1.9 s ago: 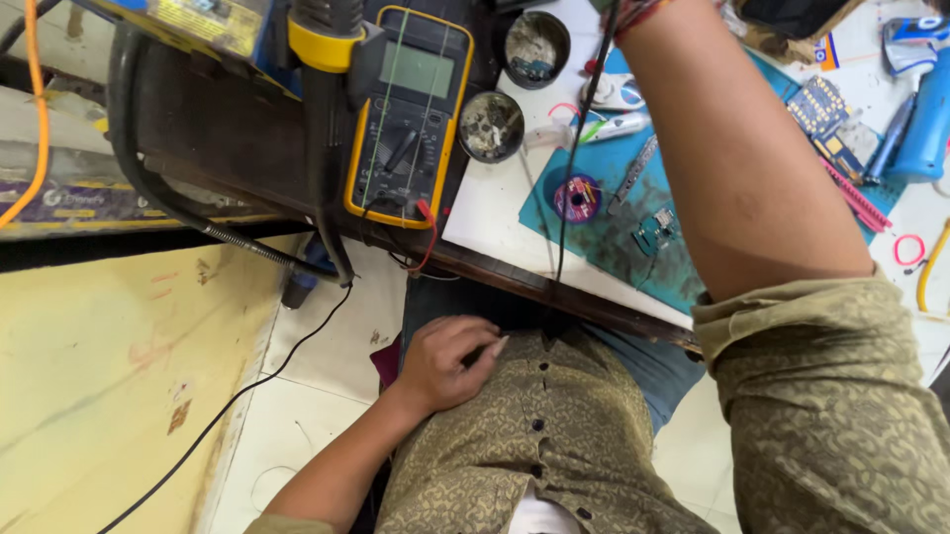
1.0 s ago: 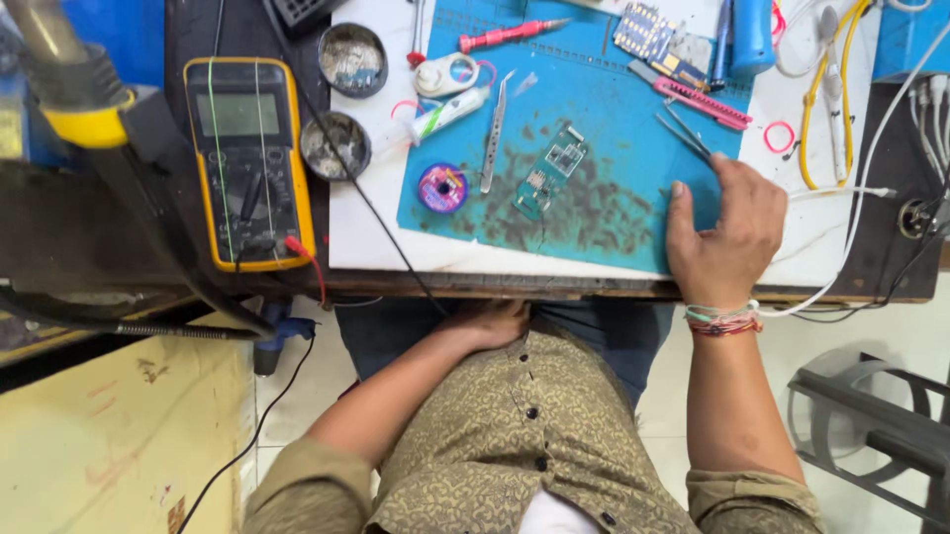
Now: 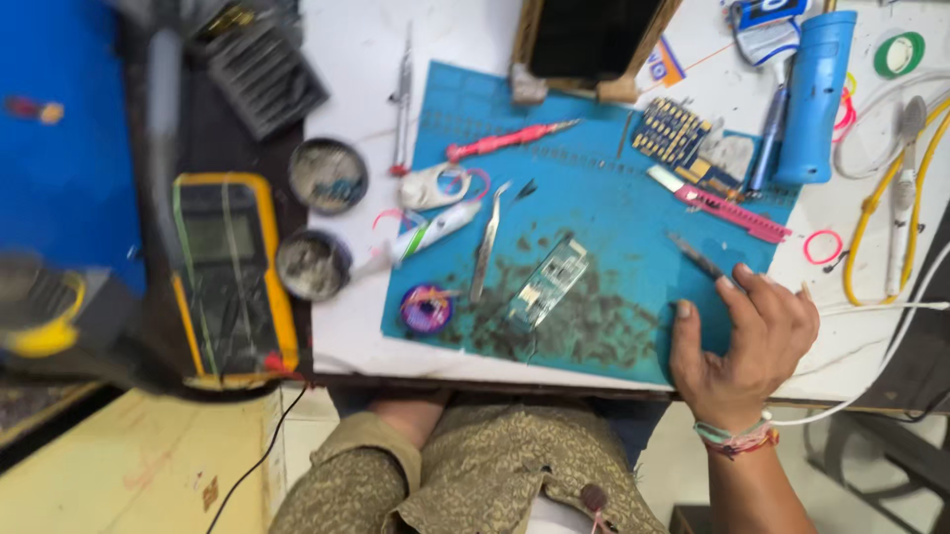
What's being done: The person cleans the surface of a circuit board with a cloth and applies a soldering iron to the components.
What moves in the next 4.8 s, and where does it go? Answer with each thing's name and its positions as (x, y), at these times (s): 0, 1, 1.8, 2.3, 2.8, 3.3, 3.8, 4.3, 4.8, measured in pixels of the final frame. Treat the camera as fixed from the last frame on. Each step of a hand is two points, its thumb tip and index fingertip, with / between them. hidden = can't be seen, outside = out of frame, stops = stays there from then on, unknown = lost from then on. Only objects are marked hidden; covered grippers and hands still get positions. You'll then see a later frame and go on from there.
curved-tip perforated metal tweezers: (487, 243) (564, 134) (762, 44) (782, 34) (752, 43) (770, 23) (635, 239) (656, 260) (628, 237)
small white cloth: (727, 153) (727, 153) (727, 153) (727, 153) (727, 153) (727, 153) (576, 168) (558, 184) (561, 182)
left hand: (511, 285)/(523, 272) (520, 273)/(522, 252) (532, 259)/(534, 241) (528, 262)/(531, 246) (528, 267)/(532, 251) (526, 264)/(530, 248) (544, 228)/(548, 207) (527, 228)/(546, 222) (525, 236)/(544, 233)
right hand: (685, 301)/(720, 278) (590, 143)/(595, 126) (719, 54)/(730, 46) (738, 39)/(741, 40) (717, 54)/(725, 43) (728, 41)/(734, 41) (610, 220)/(621, 215) (626, 244)/(634, 233) (614, 230)/(606, 222)

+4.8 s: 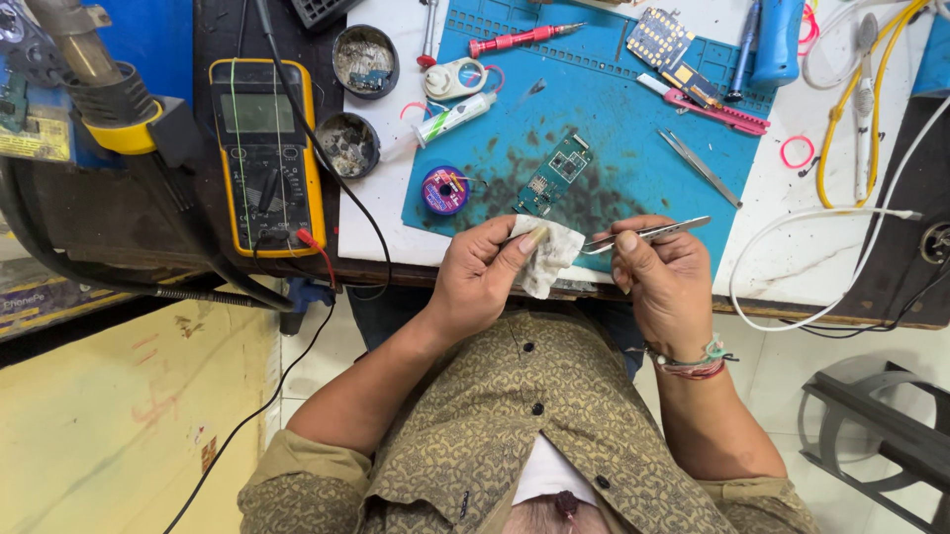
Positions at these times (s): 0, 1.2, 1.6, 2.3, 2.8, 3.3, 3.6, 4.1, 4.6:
curved-tip perforated metal tweezers: (647, 234) (611, 291) (583, 291) hidden hidden hidden (665, 273) (637, 288) (598, 246)
small white cloth: (545, 252) (558, 266) (542, 317) (536, 300) (564, 281) (584, 336) (641, 270) (609, 282) (580, 240)
left hand: (533, 242)/(554, 239) (552, 282)/(557, 269) (551, 295)/(560, 283) (551, 276)/(564, 266) (555, 315)/(559, 297) (562, 347)/(560, 310) (544, 283)/(560, 260) (560, 303)/(562, 295) (530, 243)/(528, 220)
right hand: (629, 237)/(621, 227) (622, 288)/(593, 278) (587, 304)/(583, 284) (555, 310)/(565, 296) (574, 313)/(563, 277) (580, 314)/(575, 282) (644, 280)/(626, 270) (605, 291)/(592, 281) (570, 236)/(572, 221)

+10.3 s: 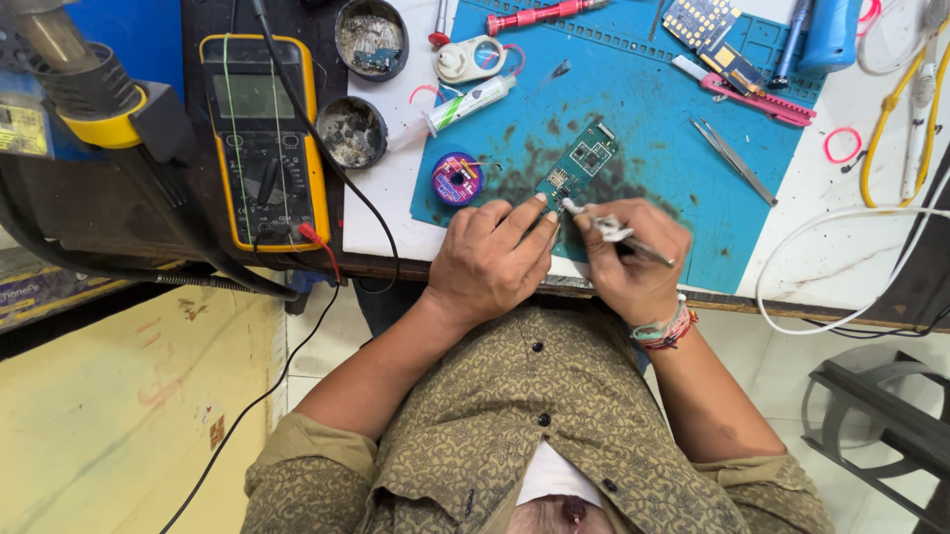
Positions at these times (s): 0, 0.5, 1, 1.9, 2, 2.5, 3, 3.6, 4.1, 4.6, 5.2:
curved-tip perforated metal tweezers: (625, 237) (629, 235) (627, 235) (658, 249) (697, 237) (685, 230) (654, 170) (668, 253) (636, 254) (628, 250) (624, 249)
small white cloth: (606, 225) (609, 224) (608, 225) (591, 266) (577, 252) hidden hidden hidden hidden hidden hidden
left hand: (549, 242)/(552, 213) (549, 243)/(551, 213) (548, 243)/(551, 214) (549, 265)/(559, 253) (553, 264)/(555, 255) (547, 148)/(532, 82) (578, 251)/(581, 207) stops
right hand: (581, 217)/(594, 216) (584, 216)/(594, 215) (583, 215)/(593, 214) (684, 221)/(627, 249) (747, 207)/(669, 231) (661, 216)/(657, 190) (625, 215)/(631, 181) (642, 225)/(653, 207) (617, 232)/(624, 221) (608, 236)/(616, 222) (605, 233)/(612, 221)

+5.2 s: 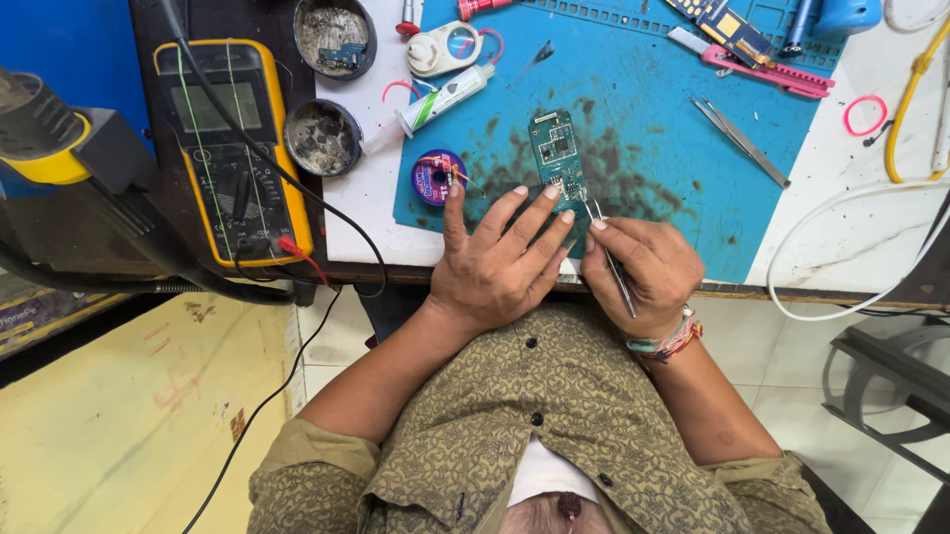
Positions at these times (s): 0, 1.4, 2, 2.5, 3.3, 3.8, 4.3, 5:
curved-tip perforated metal tweezers: (610, 258) (608, 257) (608, 264) (606, 248) (691, 141) stops
soldering iron with dark handle: hidden hidden outside outside hidden hidden hidden (718, 305)
left hand: (563, 250)/(566, 213) (562, 252)/(565, 215) (559, 249)/(560, 210) (550, 264)/(558, 242) (535, 279)/(538, 263) (519, 283)/(519, 271) (529, 290)/(533, 277) (554, 246)/(555, 229)
right hand: (593, 236)/(598, 226) (592, 236)/(595, 223) (588, 237)/(597, 225) (587, 234)/(604, 213) (497, 205)/(517, 147) unknown

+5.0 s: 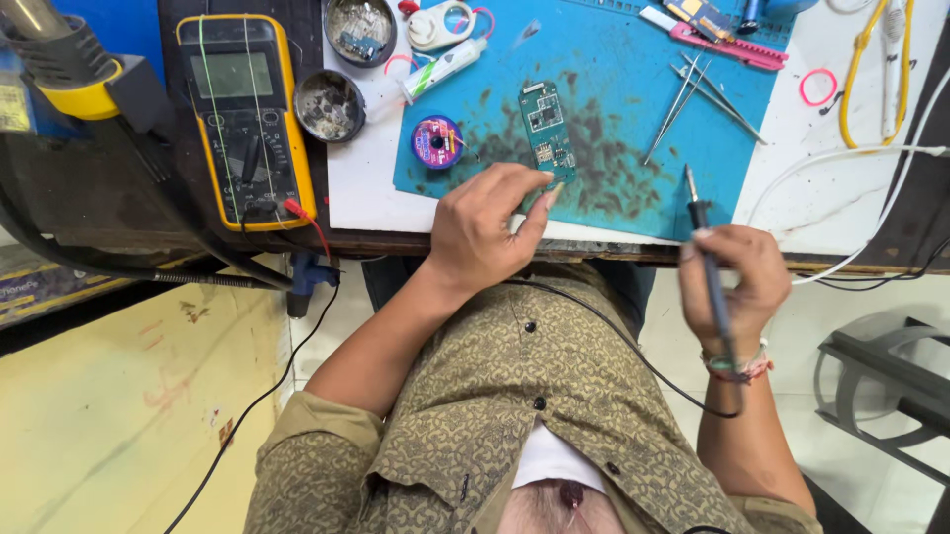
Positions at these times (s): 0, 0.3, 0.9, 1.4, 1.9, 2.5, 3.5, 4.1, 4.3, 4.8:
soldering iron with dark handle: (707, 260) (708, 272) (686, 268) (625, 245) (621, 242) stops
right hand: (698, 243)/(705, 237) (698, 263)/(700, 257) (679, 244)/(687, 229) (603, 214)/(619, 211) (598, 215)/(615, 216) (598, 215)/(615, 216) (596, 215)/(612, 216) stops

